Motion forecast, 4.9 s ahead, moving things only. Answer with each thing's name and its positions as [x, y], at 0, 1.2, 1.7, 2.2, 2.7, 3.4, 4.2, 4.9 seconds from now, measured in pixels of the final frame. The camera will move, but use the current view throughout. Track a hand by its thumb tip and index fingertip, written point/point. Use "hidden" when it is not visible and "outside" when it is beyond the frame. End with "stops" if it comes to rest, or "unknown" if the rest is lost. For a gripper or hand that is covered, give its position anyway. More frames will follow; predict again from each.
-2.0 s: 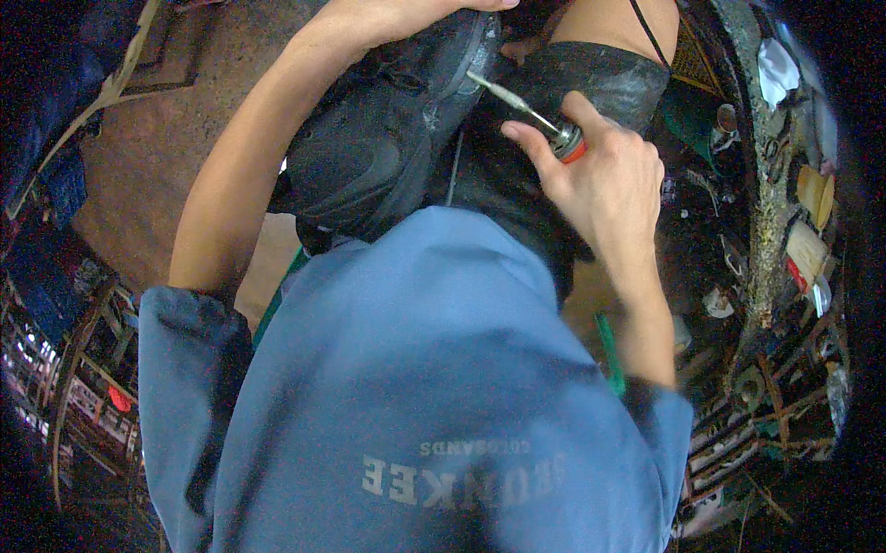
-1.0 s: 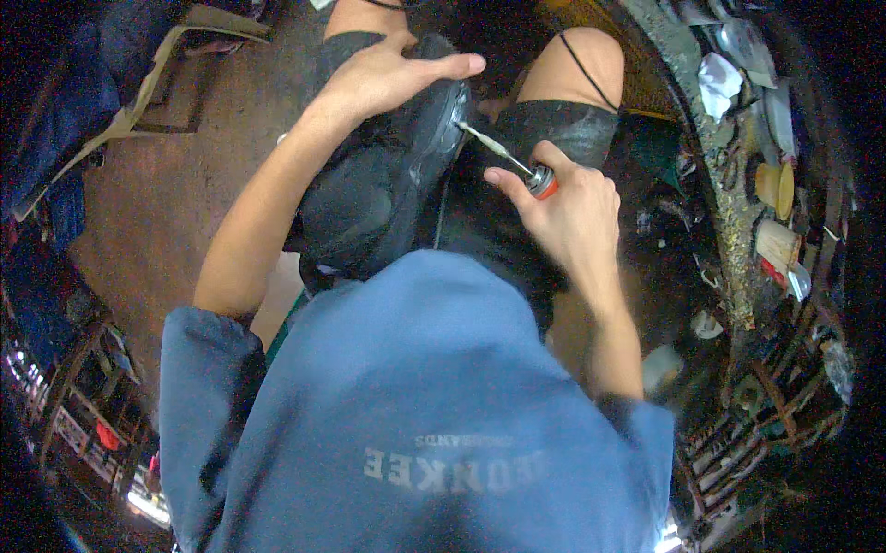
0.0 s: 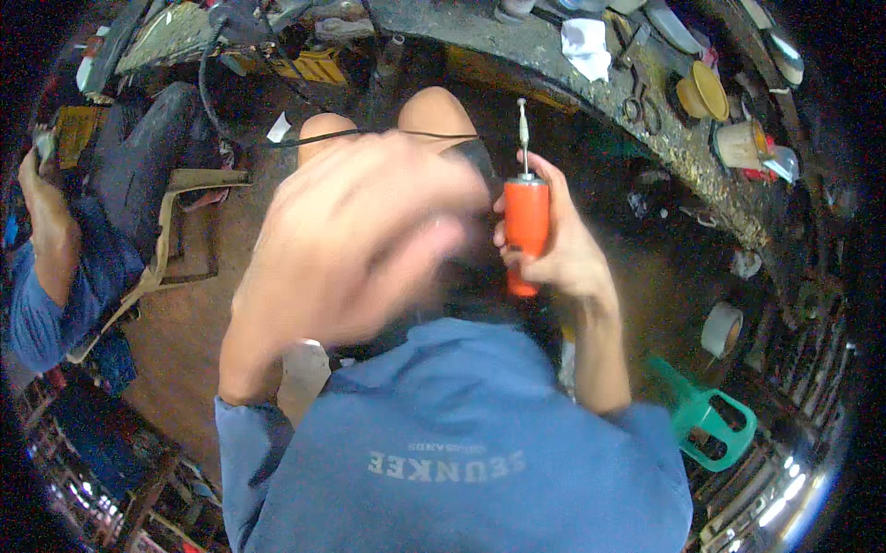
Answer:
black sneaker: hidden [331, 305] [331, 305] [331, 305] [331, 305] [331, 305] [381, 271] [355, 275]
orange rotary tool with metal bit: [526, 218] [460, 224] [457, 235] [449, 257] [438, 259] [538, 218] [536, 238] [511, 229]
left hand: [455, 265]/[452, 185] [406, 119]/[438, 109] [394, 117]/[425, 108] [388, 118]/[414, 109] [363, 103]/[391, 99] [356, 161]/[344, 151] [382, 129]/[381, 167] [385, 151]/[386, 177]
right hand: [505, 257]/[522, 158] [446, 253]/[482, 139] [444, 268]/[471, 144] [439, 295]/[459, 170] [431, 300]/[437, 180] [511, 244]/[544, 145] [520, 260]/[540, 171] [486, 255]/[494, 204]

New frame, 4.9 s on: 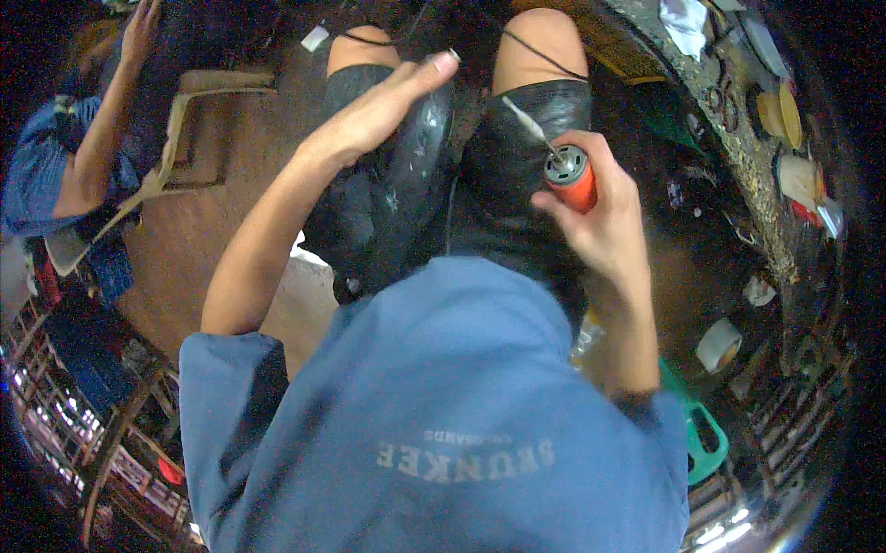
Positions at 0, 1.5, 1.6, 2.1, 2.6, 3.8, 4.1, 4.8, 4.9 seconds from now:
black sneaker: [388, 187] [376, 171] [378, 171] [390, 173] [394, 172] [368, 194] [370, 195] [381, 182] [387, 180]
orange rotary tool with metal bit: [570, 177] [544, 163] [546, 164] [544, 175] [546, 180] [530, 170] [520, 180] [567, 145] [568, 145]
left hand: [445, 57]/[434, 92] [442, 56]/[460, 95] [443, 54]/[460, 93] [442, 58]/[423, 81] [447, 55]/[419, 76] [438, 54]/[461, 98] [438, 50]/[461, 95] [447, 52]/[455, 84] [453, 56]/[456, 89]
right hand: [535, 198]/[558, 145] [512, 157]/[536, 151] [514, 159]/[536, 151] [519, 172]/[540, 160] [522, 175]/[540, 159] [495, 167]/[517, 156] [481, 175]/[513, 166] [520, 141]/[554, 139] [523, 141]/[556, 140]

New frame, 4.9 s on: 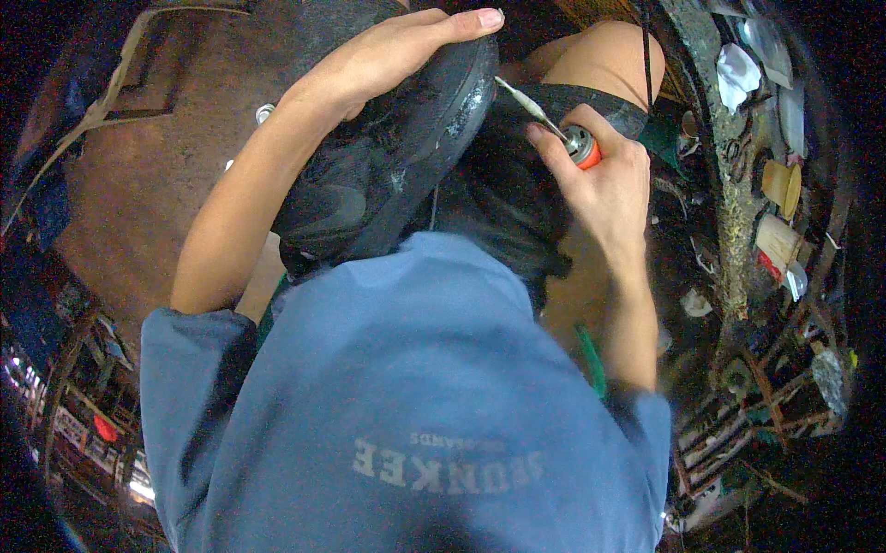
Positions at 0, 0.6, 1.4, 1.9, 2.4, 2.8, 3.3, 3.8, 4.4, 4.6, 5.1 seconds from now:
orange rotary tool with metal bit: [581, 148] [572, 159] [572, 155] [573, 155] [579, 136] [569, 151] [559, 158] [565, 153] [563, 144] [555, 157] [552, 162]
left hand: [490, 16]/[469, 50] [493, 19]/[458, 52] [485, 17]/[443, 47] [484, 16]/[440, 47] [485, 19]/[439, 44] [493, 17]/[438, 40] [485, 17]/[430, 37] [473, 14]/[421, 41] [485, 13]/[434, 37] [489, 15]/[434, 45] [475, 9]/[428, 37]
right hand: [535, 131]/[567, 137] [528, 143]/[561, 146] [525, 138]/[562, 144] [527, 137]/[561, 141] [532, 123]/[562, 131] [526, 139]/[560, 143] [515, 149]/[550, 139] [518, 144]/[552, 139] [519, 134]/[555, 136] [511, 149]/[544, 146] [510, 152]/[545, 146]

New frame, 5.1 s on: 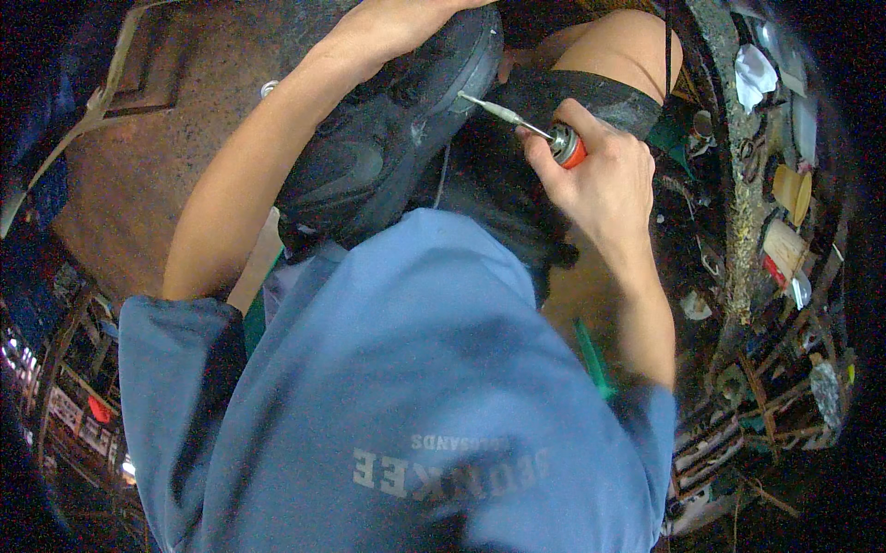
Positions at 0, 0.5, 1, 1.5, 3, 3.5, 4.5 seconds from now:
black sneaker: [392, 122] [396, 120] [402, 123] [399, 133] [435, 143] [515, 284] [515, 284]
orange rotary tool with metal bit: [566, 145] [577, 130] [585, 109] [581, 119] [610, 173] [636, 187] [648, 217]
left hand: outside/[443, 14] outside/[436, 15] outside/[443, 16] outside/[460, 13] [547, 43]/[530, 31] [725, 82]/[715, 58] [662, 21]/[701, 33]
right hand: [524, 132]/[560, 128] [535, 117]/[571, 120] [544, 95]/[572, 105] [534, 99]/[565, 112] [561, 207]/[633, 100] [592, 205]/[667, 127] [605, 224]/[686, 162]

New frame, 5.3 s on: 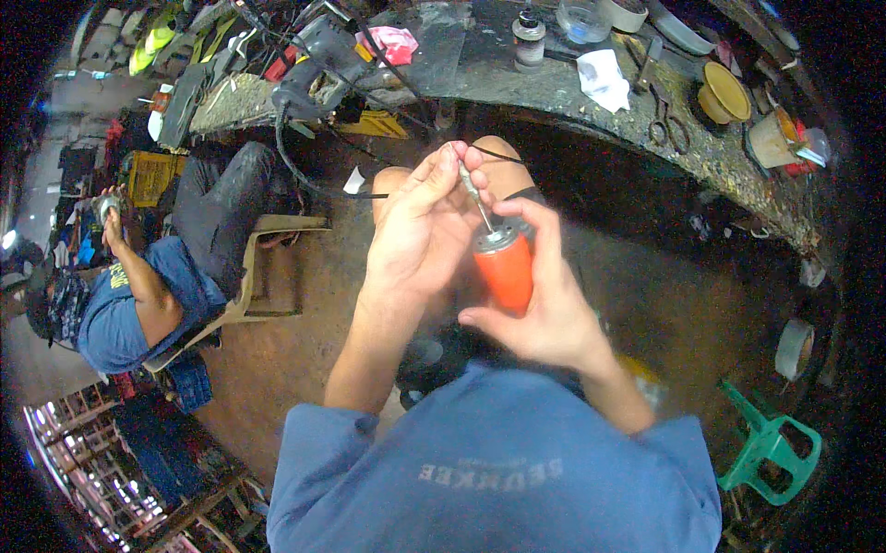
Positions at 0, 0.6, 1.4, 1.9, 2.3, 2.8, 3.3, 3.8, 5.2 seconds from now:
orange rotary tool with metal bit: [504, 267] [489, 272] [488, 279] [536, 352] [542, 418] [547, 425] [551, 360] [549, 408] [549, 389]
left hand: [435, 154]/[458, 149] [419, 187]/[450, 171] [364, 180]/[421, 147] [427, 345]/[420, 339] [403, 405]/[404, 423] [402, 431]/[406, 436] [441, 373]/[450, 329] [417, 423]/[413, 427] [406, 412]/[413, 408]
right hand: [465, 316]/[503, 202] [454, 306]/[486, 206] [460, 308]/[480, 225] [516, 402]/[508, 324] [536, 478]/[509, 396] [543, 485]/[509, 410] [542, 430]/[521, 355] [560, 467]/[520, 408] [571, 452]/[514, 395]

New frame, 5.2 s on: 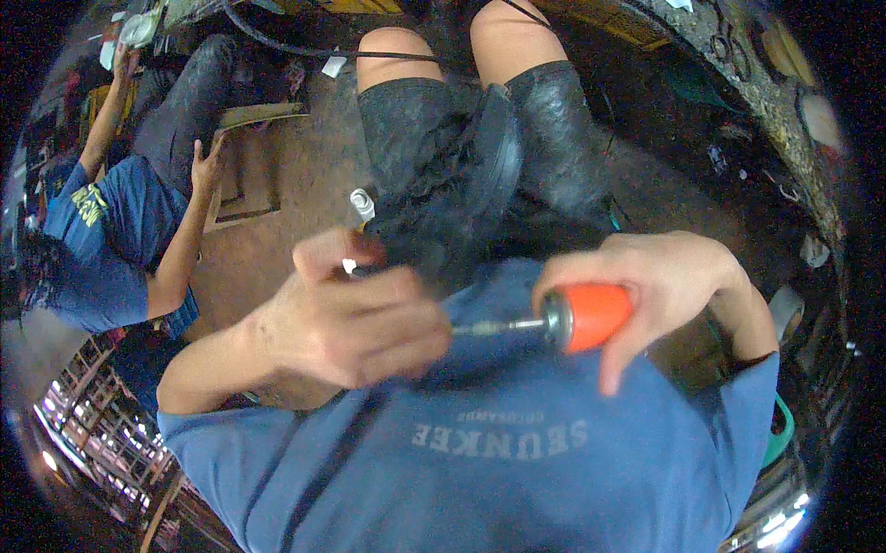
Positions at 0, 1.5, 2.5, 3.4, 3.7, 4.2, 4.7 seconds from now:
orange rotary tool with metal bit: [587, 317] [577, 202] [515, 224] [515, 219] [491, 228] [494, 222] [485, 230]
left hand: [403, 338]/[413, 335] [476, 91]/[515, 82] [413, 142]/[434, 123] [392, 113]/[428, 84] [356, 118]/[380, 97] [370, 123]/[418, 101] [349, 109]/[391, 92]
right hand: [606, 399]/[542, 319] [523, 263]/[546, 170] [466, 277]/[495, 174] [454, 256]/[496, 155] [439, 261]/[478, 164] [442, 256]/[483, 156] [435, 259]/[473, 164]

